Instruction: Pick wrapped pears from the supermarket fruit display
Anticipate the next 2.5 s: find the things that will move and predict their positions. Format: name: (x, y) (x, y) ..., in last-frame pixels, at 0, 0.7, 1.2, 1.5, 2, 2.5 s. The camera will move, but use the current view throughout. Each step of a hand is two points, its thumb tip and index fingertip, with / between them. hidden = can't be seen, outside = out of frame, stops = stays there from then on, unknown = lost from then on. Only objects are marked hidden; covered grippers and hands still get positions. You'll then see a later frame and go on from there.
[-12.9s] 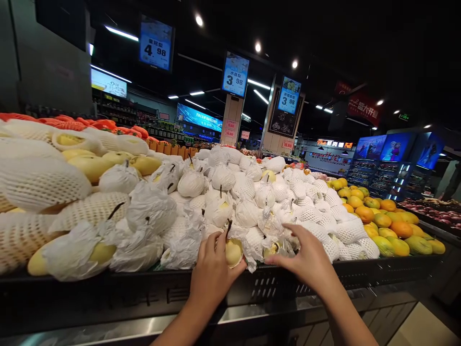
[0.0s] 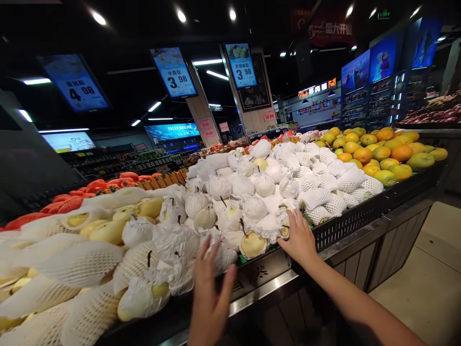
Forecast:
pear wrapped in torn white paper: (285, 224) (296, 218) (301, 216) stops
left hand: (238, 262)/(227, 239) (258, 247)/(250, 228) (260, 248)/(242, 229) (260, 249)/(237, 227) (259, 203)/(245, 206) (259, 197)/(237, 187)
right hand: (282, 236)/(287, 212) (298, 228)/(291, 207) (278, 238)/(265, 217) (271, 228)/(252, 213) (278, 231)/(268, 215) (276, 228)/(268, 210)

